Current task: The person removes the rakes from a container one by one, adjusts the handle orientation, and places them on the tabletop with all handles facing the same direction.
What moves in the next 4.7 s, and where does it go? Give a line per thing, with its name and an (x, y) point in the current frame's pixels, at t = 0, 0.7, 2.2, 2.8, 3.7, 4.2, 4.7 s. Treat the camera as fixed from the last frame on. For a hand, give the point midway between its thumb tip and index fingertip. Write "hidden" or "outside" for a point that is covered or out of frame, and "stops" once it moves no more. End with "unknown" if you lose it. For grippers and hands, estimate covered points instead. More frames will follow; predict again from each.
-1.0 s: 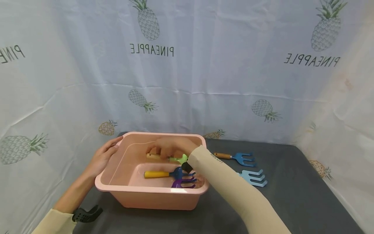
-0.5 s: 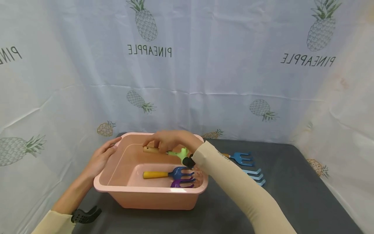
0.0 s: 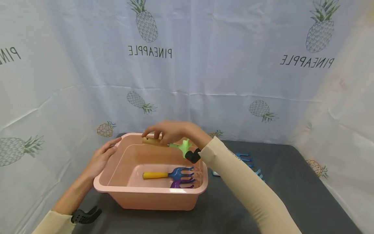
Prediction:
green rake with wooden handle: (169, 144) (188, 139) (242, 164) (246, 184) (242, 196) stops
right hand: (150, 142) (166, 137) (223, 161) (229, 181) (227, 194) stops

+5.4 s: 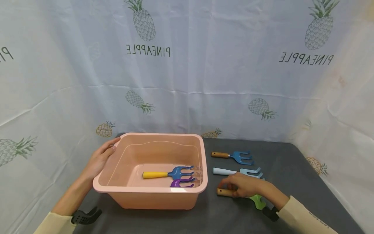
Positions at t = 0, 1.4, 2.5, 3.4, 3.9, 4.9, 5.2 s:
green rake with wooden handle: (241, 195) (257, 192) stops
right hand: (226, 195) (226, 184) (211, 145) (169, 138) (152, 146) (144, 164) (144, 167)

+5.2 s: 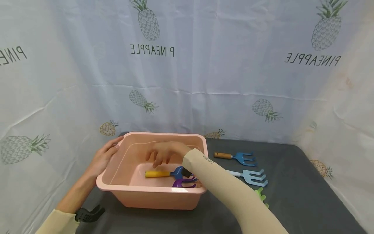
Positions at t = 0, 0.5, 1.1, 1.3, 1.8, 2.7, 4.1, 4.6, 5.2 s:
blue rake with yellow handle: (171, 174) (171, 174) (171, 174) (171, 174) (171, 174) (167, 167) (164, 160) (163, 155) (160, 149)
right hand: (147, 166) (148, 170) (152, 173) (153, 174) (155, 177) (152, 170) (147, 161) (145, 155) (141, 147)

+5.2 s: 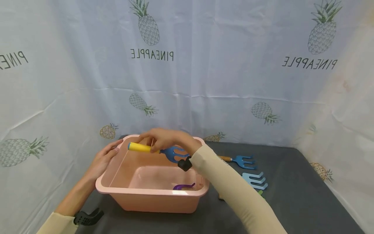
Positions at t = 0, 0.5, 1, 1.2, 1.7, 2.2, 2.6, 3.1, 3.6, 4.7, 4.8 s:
blue rake with yellow handle: (160, 151) (163, 145) (181, 140) (194, 137) (219, 134) (236, 137) (251, 141) (271, 149) (285, 157) (281, 167) (281, 167)
right hand: (141, 150) (144, 144) (161, 136) (172, 133) (198, 130) (217, 134) (234, 137) (255, 146) (271, 157) (273, 167) (273, 166)

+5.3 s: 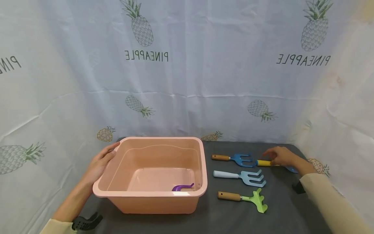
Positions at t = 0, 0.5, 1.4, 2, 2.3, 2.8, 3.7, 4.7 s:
purple rake with pink handle: (176, 189) (176, 189) (176, 189) (176, 189) (176, 189) (176, 189) (167, 183) (161, 171)
right hand: (270, 162) (258, 148) (212, 133) (161, 155) (156, 168) (161, 191) (160, 186) (153, 175)

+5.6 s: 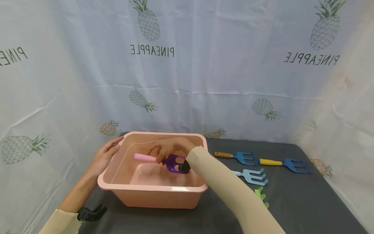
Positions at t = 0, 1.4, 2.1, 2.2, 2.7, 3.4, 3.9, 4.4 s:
purple rake with pink handle: (164, 161) (169, 145) (184, 140) (188, 140) (208, 136) (237, 139) (256, 148) (275, 159)
right hand: (148, 162) (155, 144) (170, 139) (174, 139) (193, 135) (223, 136) (243, 146) (262, 156)

